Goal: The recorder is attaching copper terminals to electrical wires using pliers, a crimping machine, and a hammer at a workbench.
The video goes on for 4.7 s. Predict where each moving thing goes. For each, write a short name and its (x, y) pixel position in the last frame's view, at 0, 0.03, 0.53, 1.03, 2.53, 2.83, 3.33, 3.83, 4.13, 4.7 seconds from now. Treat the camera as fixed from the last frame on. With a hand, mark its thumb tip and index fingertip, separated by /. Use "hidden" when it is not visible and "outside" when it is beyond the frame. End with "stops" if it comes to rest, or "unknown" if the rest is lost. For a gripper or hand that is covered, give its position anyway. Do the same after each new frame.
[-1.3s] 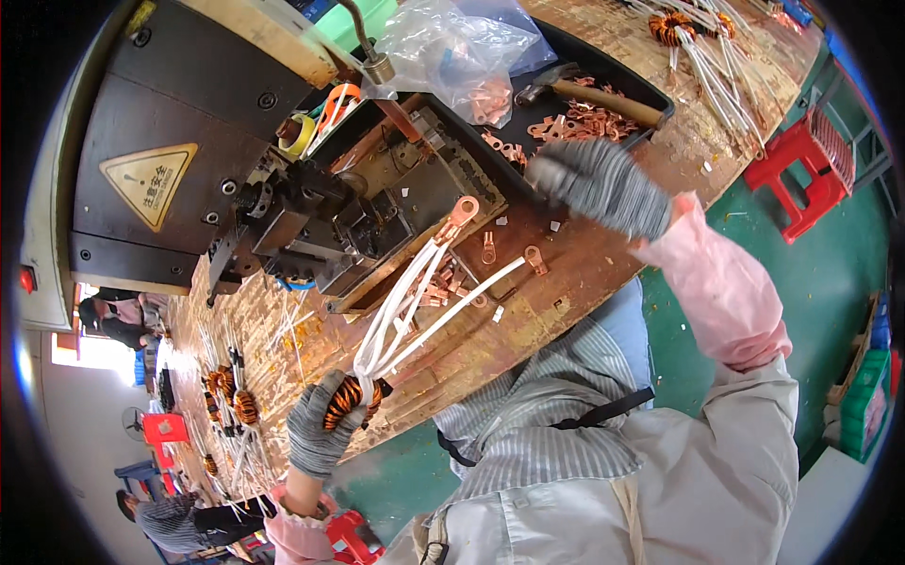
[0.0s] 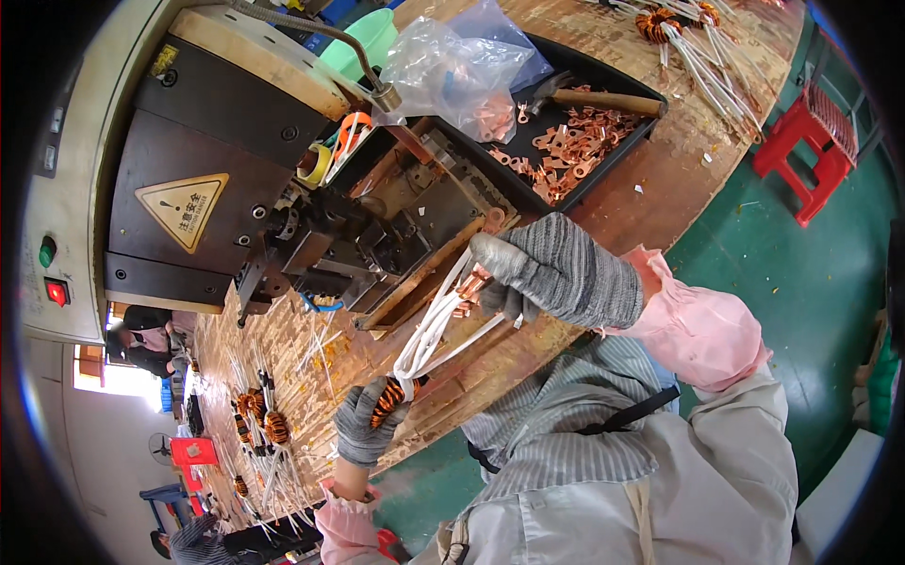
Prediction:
orange wound coil with white wire leads: (406, 370) (405, 370) (407, 373) (399, 386) (437, 400) (447, 400) (420, 385) (448, 379) (455, 388) (421, 388)
copper ring terminal: (472, 285) (473, 285) (480, 278) (504, 254) (520, 305) (518, 328) (522, 252) (511, 253) (506, 274) (492, 220)
left hand: (409, 409)/(383, 380) (408, 408)/(383, 380) (405, 409)/(381, 382) (406, 419)/(379, 393) (427, 424)/(416, 399) (427, 426)/(430, 405) (421, 414)/(398, 389) (448, 408)/(421, 381) (447, 417)/(429, 386) (424, 423)/(399, 390)
right hand: (480, 238)/(489, 293) (480, 242)/(488, 295) (465, 286)/(485, 281) (492, 248)/(493, 269) (513, 272)/(540, 298) (491, 302)/(526, 291) (548, 216)/(505, 253) (554, 240)/(498, 234) (521, 236)/(501, 270) (577, 109)/(585, 93)

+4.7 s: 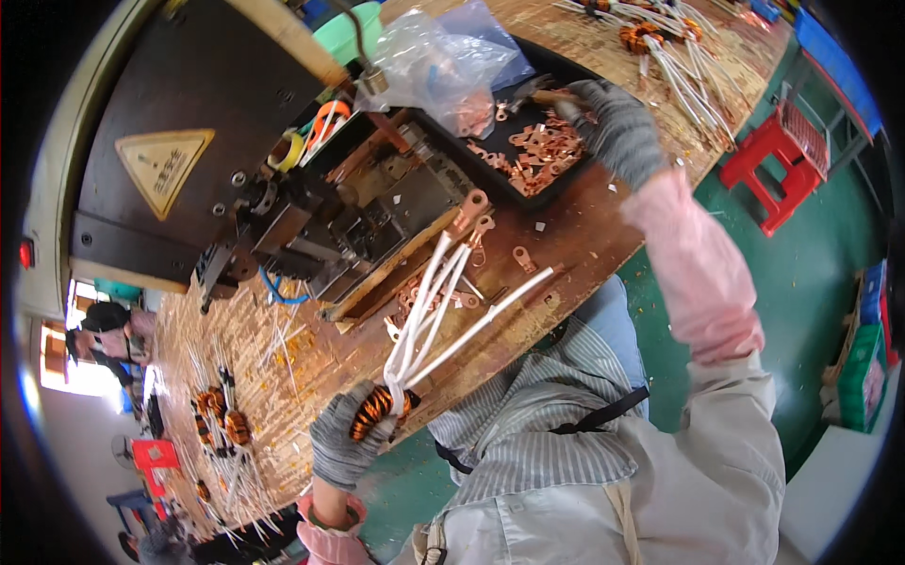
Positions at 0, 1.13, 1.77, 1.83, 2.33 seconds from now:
orange wound coil with white wire leads: (392, 381) (381, 367) (381, 365) (381, 364) (378, 398)
hammer with wooden handle: (563, 97) (474, 128) (532, 83) (537, 96) (565, 111)
copper ring terminal: (470, 210) (445, 194) (455, 194) (462, 194) (484, 153)
left hand: (395, 418)/(369, 384) (371, 396)/(353, 357) (372, 398)/(352, 355) (371, 400)/(350, 357) (383, 448)/(337, 403)
right hand: (564, 106)/(572, 92) (528, 147)/(515, 106) (557, 115)/(563, 96) (560, 109)/(564, 94) (508, 397)/(470, 354)

